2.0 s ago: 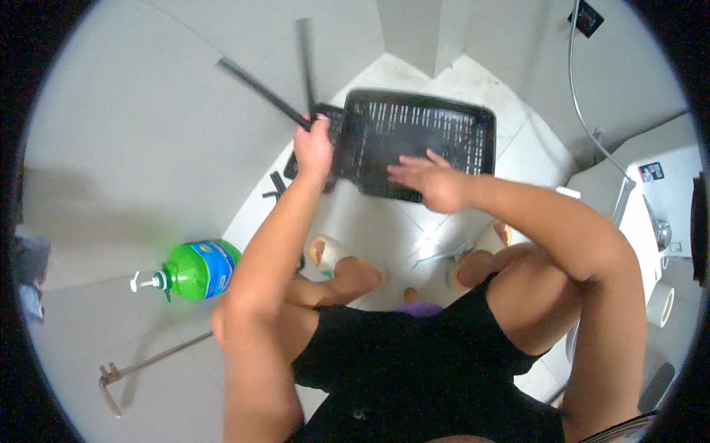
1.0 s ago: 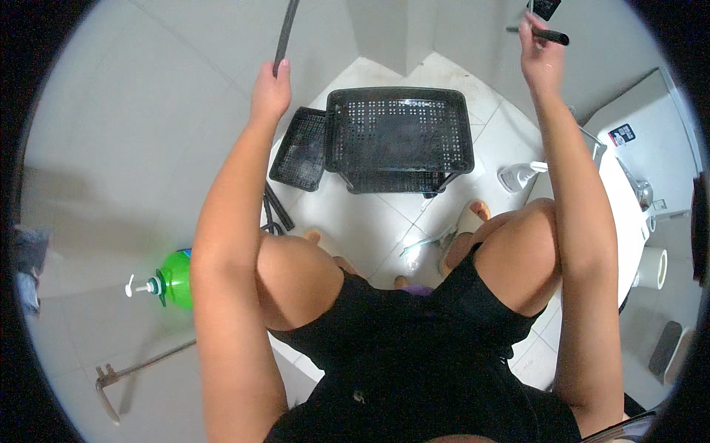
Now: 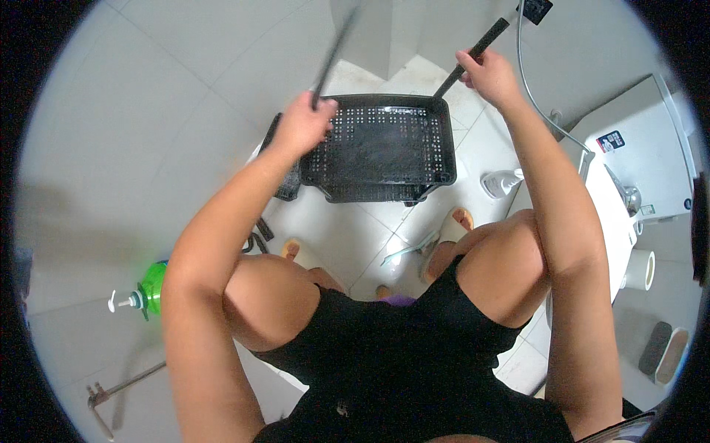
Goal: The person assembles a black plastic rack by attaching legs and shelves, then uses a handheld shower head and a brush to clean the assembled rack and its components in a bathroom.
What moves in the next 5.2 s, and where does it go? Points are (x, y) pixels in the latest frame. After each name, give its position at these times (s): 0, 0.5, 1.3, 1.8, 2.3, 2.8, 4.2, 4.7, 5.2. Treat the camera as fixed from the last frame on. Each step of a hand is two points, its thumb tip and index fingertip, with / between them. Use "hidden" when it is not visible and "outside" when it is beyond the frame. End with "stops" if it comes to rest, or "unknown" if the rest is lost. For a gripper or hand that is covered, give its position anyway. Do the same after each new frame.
black plastic tiered rack: (379, 146) (379, 146) (380, 141) (379, 138) (379, 135) (379, 133) stops
black rack tube: (472, 58) (474, 62) (458, 53) (450, 56) (469, 50) (482, 57) (460, 52) (462, 53) (410, 52)
black rack tube: (334, 58) (415, 123) (415, 125) (428, 149) (430, 158) (432, 159) (432, 162) (432, 164) (440, 71)
left hand: (333, 102)/(323, 106) (381, 155)/(371, 145) (378, 152)/(369, 138) (389, 169)/(380, 151) (390, 172)/(380, 151) (390, 170)/(380, 152) (392, 168)/(377, 152) (391, 165)/(379, 151) (418, 114)/(399, 113)
right hand: (459, 51)/(466, 60) (458, 62)/(461, 66) (442, 55)/(456, 62) (453, 15)/(451, 38) (476, 8)/(471, 31) (496, 17)/(492, 33) (449, 19)/(457, 28) (451, 21)/(451, 29) (445, 28)/(441, 47)

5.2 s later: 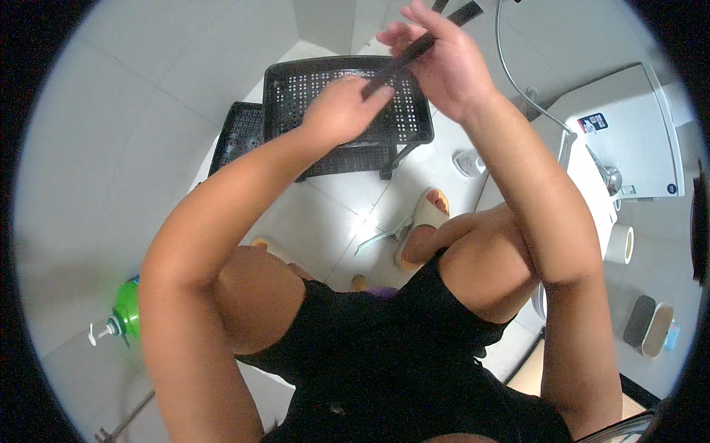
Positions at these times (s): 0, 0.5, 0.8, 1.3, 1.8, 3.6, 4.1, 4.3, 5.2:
black plastic tiered rack: (347, 113) (326, 105) (328, 105) (331, 103) (329, 105) (321, 145) (321, 140) (323, 149) (323, 149)
black rack tube: (419, 48) (461, 76) (450, 68) (438, 68) (430, 73) (462, 82) stops
black rack tube: hidden hidden hidden hidden hidden (203, 209) (169, 164) (184, 84) (229, 108)
black rack tube: hidden hidden hidden hidden hidden (206, 207) (173, 161) (194, 81) (300, 145)
left hand: (391, 95)/(368, 94) (377, 120)/(353, 95) unknown
right hand: outside/(422, 21) (477, 24)/(478, 46) (463, 18)/(464, 38) (423, 32)/(428, 49) (428, 17)/(427, 45) (348, 169)/(355, 160) (318, 143)/(319, 124) (252, 85)/(260, 58) (310, 187)/(301, 173)

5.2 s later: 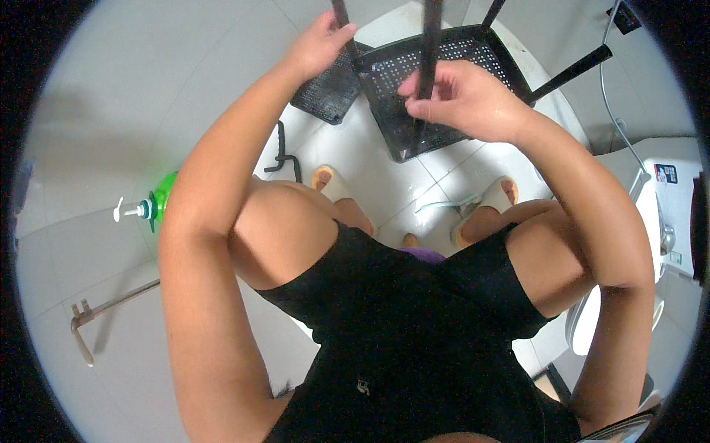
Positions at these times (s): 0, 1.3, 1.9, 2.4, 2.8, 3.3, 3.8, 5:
black rack tube: (345, 28) (298, 34) (337, 27) (335, 23) (352, 31) (355, 31) (357, 38) (370, 15)
black rack tube: (428, 61) (411, 163) (444, 71) (458, 54) (446, 53) (441, 69) (416, 70) (423, 39)
left hand: (353, 27)/(344, 26) (312, 45)/(302, 40) (352, 35)/(348, 32) (356, 46)/(354, 39) (364, 43)/(357, 34) (367, 44)/(358, 39) (367, 51)/(360, 45) (406, 87)/(411, 97)
right hand: (415, 112)/(408, 98) (424, 182)/(420, 169) (430, 105)/(438, 107) (437, 85)/(439, 78) (428, 93)/(431, 84) (429, 112)/(427, 101) (411, 107)/(412, 92) (441, 7)/(450, 37)

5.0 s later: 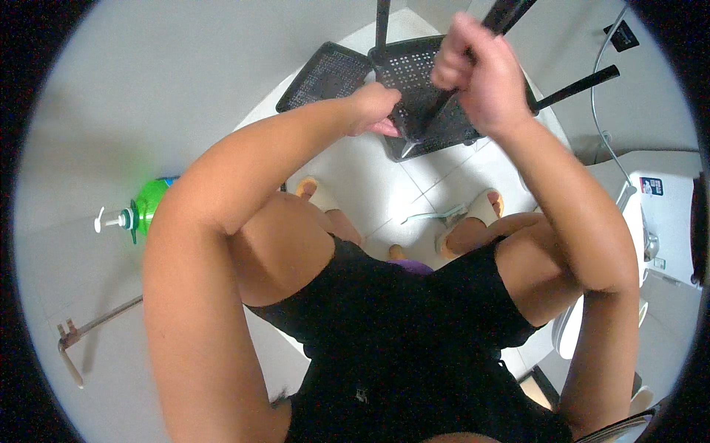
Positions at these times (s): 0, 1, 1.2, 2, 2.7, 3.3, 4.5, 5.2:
black plastic tiered rack: (438, 94) (442, 64) (436, 57) (439, 61) (494, 72) (473, 67) (488, 99) (414, 41)
black rack tube: (383, 22) (568, 112) (580, 123) (503, 230) stops
black rack tube: (466, 64) hidden hidden (448, 261) stops
chrome handheld shower head: (648, 235) (648, 235) (648, 235) (648, 235) hidden outside (454, 41) (369, 13)
light blue scrub brush: (435, 215) (435, 215) (435, 215) (435, 215) (435, 215) (435, 215) (395, 168) hidden
left hand: (402, 98)/(406, 108) (384, 76)/(389, 89) (376, 74)/(381, 87) (372, 73)/(374, 87) (424, 38)/(417, 32) outside (470, 64)/(472, 78) (395, 29)/(396, 42)
right hand: (458, 22)/(464, 53) (596, 6)/(597, 3) (568, 134)/(571, 141) (637, 161)/(629, 150) unknown

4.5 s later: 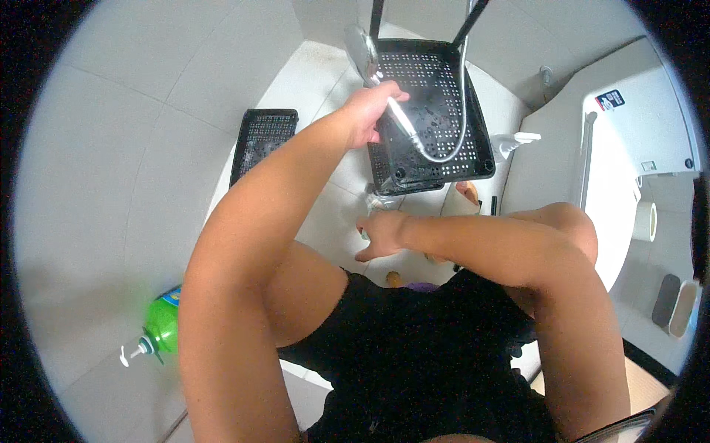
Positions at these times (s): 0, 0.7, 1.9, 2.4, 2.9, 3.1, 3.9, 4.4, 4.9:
black plastic tiered rack: (430, 113) (341, 92) (364, 91) (358, 89) (361, 89) (367, 87) stops
chrome handheld shower head: (377, 80) (290, 89) (281, 84) (278, 82) (276, 84) (285, 81) (282, 85) (285, 84) (288, 83)
light blue scrub brush: (375, 210) hidden (408, 129) (403, 133) (400, 136) (375, 121) (394, 134) (384, 128) (382, 126)
left hand: (401, 92)/(408, 102) (319, 89)/(325, 98) (300, 72)/(299, 84) (300, 68)/(293, 79) (299, 68)/(295, 78) (309, 67)/(303, 76) stops
right hand: (360, 257)/(367, 231) (478, 93)/(474, 102) (455, 143)/(437, 127) (452, 156)/(425, 137) (447, 159)/(417, 138) (426, 142)/(399, 124) (447, 156)/(415, 135) (439, 151)/(410, 131) (434, 149)/(407, 130)

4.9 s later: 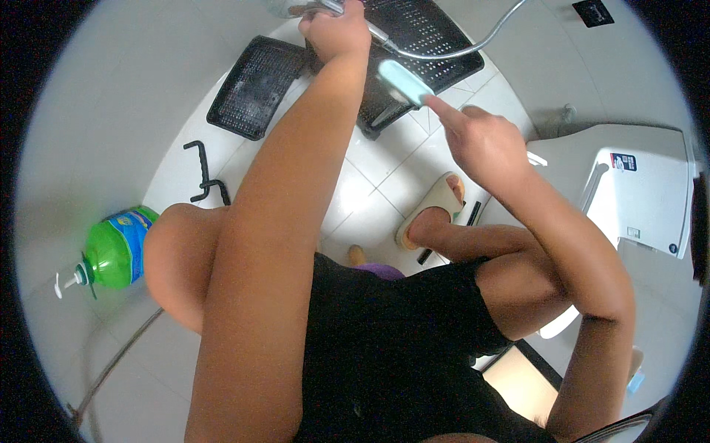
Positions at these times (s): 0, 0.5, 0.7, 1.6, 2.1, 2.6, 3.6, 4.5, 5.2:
black plastic tiered rack: (406, 47) (398, 49) (400, 50) (383, 44) (386, 45) (386, 42) (387, 38) (391, 43) (407, 66)
chrome handheld shower head: (327, 8) (314, 3) (318, 1) (306, 2) (305, 2) (305, 0) outside outside (374, 34)
light blue scrub brush: (412, 89) (429, 102) (476, 78) (482, 74) (483, 81) (475, 86) (473, 83) (497, 80) (388, 111)
left hand: (348, 1)/(332, 10) outside/(325, 8) outside/(330, 9) (336, 0)/(327, 14) (336, 0)/(326, 14) (337, 1)/(326, 13) (337, 1)/(326, 13) (346, 2)/(331, 16) (379, 10)/(369, 24)
right hand: (456, 132)/(435, 102) (473, 140)/(455, 113) (494, 121)/(483, 98) (498, 111)/(489, 91) (502, 117)/(496, 99) (499, 118)/(491, 100) (498, 115)/(489, 100) (520, 109)/(513, 96) (435, 127)/(417, 117)

